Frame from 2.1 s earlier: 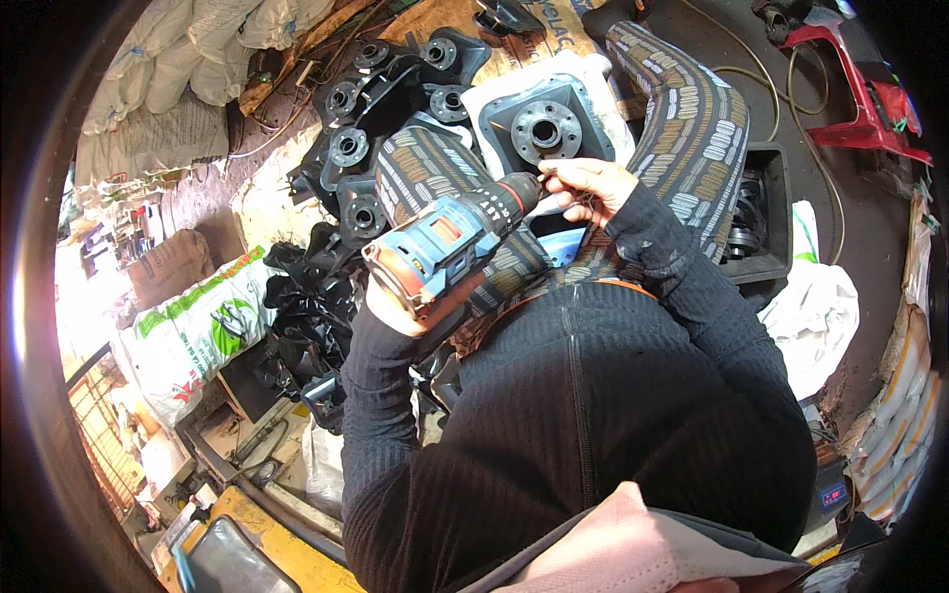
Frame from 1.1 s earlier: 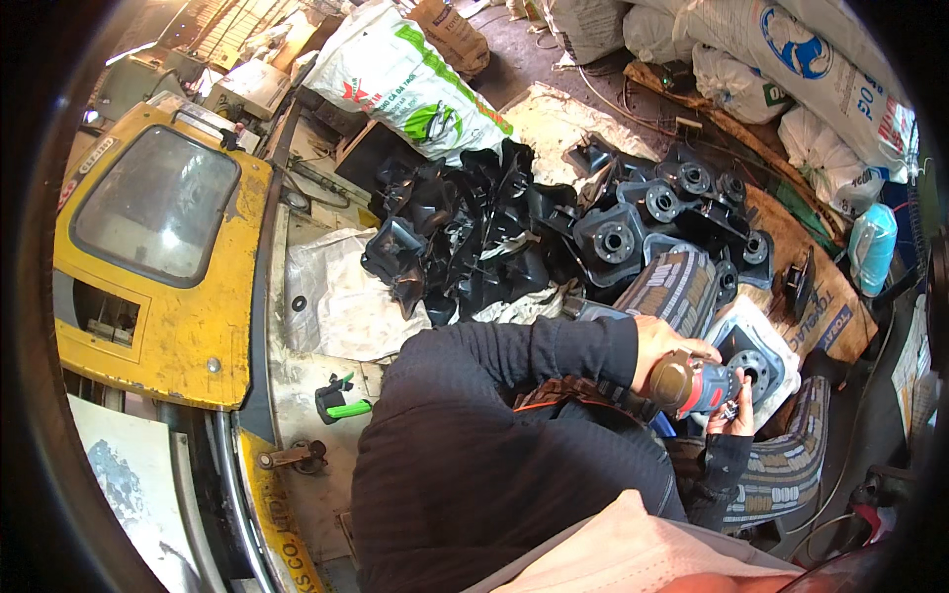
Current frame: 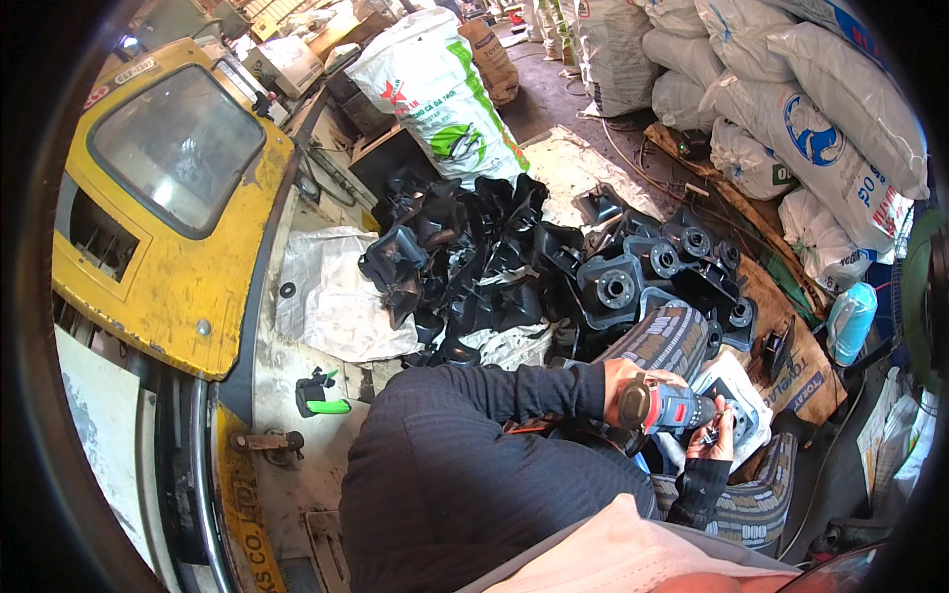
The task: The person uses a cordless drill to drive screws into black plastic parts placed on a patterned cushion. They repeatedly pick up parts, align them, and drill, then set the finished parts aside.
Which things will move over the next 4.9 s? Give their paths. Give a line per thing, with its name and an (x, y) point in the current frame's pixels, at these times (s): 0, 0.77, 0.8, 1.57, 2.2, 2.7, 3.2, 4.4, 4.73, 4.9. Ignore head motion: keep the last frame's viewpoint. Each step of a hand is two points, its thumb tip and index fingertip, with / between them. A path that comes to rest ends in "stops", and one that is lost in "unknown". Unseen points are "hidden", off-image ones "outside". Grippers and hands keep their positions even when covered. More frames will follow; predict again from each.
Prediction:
blue and orange cordless drill: (667, 406) (660, 416) (660, 413) (648, 404) stops
handful of small screws: (709, 436) (713, 434) (714, 432) (713, 424) (717, 427) (716, 427) (715, 426) (713, 428) (714, 429) (731, 428)
left hand: (638, 428)/(675, 397) (629, 440)/(669, 397) (630, 439)/(669, 396) (624, 431)/(661, 381) (624, 433)/(663, 379) (624, 427)/(664, 376) (628, 426)/(662, 377) stops
right hand: (729, 415)/(726, 404) (733, 411)/(730, 399) (733, 409)/(730, 397) (733, 401)/(730, 388) (736, 404)/(734, 392) (735, 402)/(733, 390) (734, 402)/(731, 391) (736, 404)/(732, 394) (735, 407)/(733, 395) (746, 409)/(744, 396)

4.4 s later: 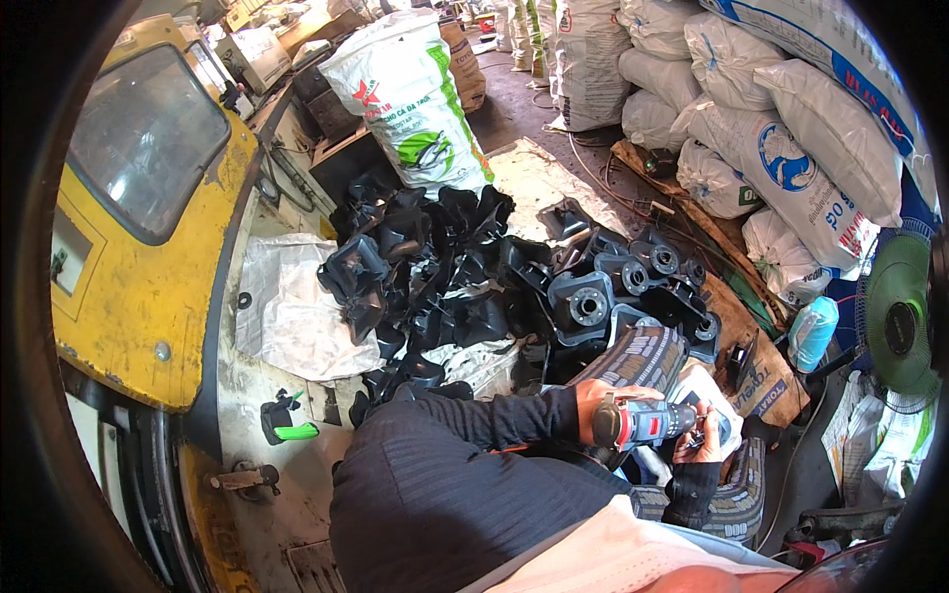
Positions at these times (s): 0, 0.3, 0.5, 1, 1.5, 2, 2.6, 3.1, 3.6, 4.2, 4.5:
blue and orange cordless drill: (644, 421) (644, 424) (642, 422) (264, 322) (245, 410) (224, 387) (351, 286) (654, 399) (661, 416) (642, 432) (666, 400)
handful of small screws: (692, 439) (693, 439) (708, 437) (734, 456) (734, 459) (735, 462) (722, 462) (695, 449) hidden hidden hidden
single small screw: hidden hidden hidden hidden hidden hidden hidden hidden (709, 432) (679, 442) (715, 417)
left hand: (620, 446)/(660, 399) (618, 448)/(655, 404) (621, 444)/(656, 404) (266, 290)/(237, 246) (233, 329)/(188, 335) (205, 295)/(155, 347) (410, 233)/(367, 191) (631, 434)/(680, 393) (632, 447)/(677, 400) (623, 459)/(675, 418) (652, 429)/(676, 406)
right hand: (714, 416)/(709, 406) (713, 418)/(709, 407) (722, 419)/(719, 407) (747, 442)/(752, 426) (755, 442)/(753, 432) (757, 440)/(752, 433) (744, 442)/(741, 428) (715, 422)/(710, 414) (719, 434)/(712, 431) (698, 436)/(680, 441) (712, 469)/(706, 463)

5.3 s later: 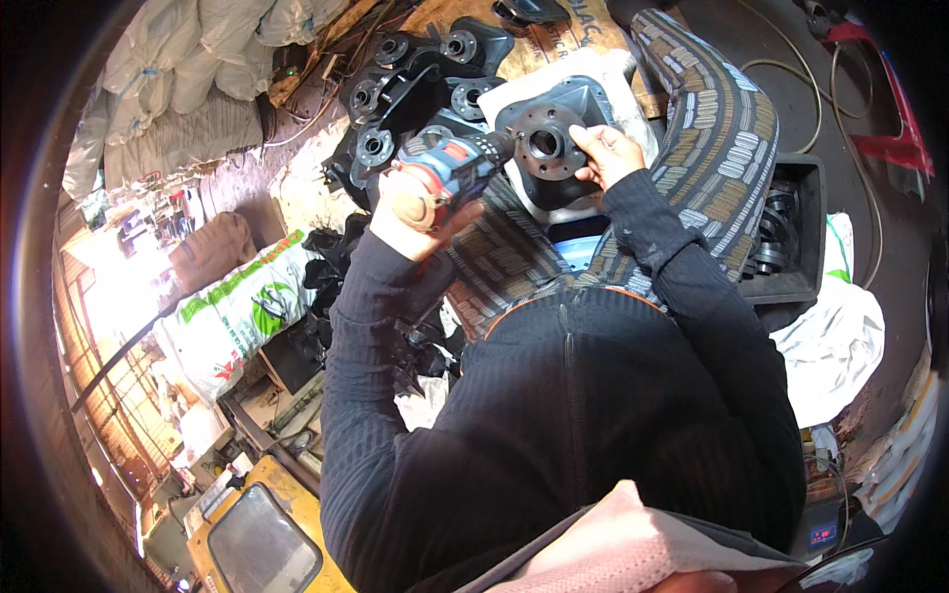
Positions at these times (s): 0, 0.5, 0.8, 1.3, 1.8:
blue and orange cordless drill: (443, 175) (436, 165) (442, 164) (457, 163) (463, 167)
left hand: (478, 211)/(470, 163) (458, 203)/(447, 164) (466, 202)/(456, 158) (467, 210)/(464, 169) (458, 206)/(469, 168)
right hand: (573, 128)/(577, 136) (558, 133)/(563, 142) (559, 135)/(564, 143) (568, 143)/(574, 149) (570, 147)/(575, 155)

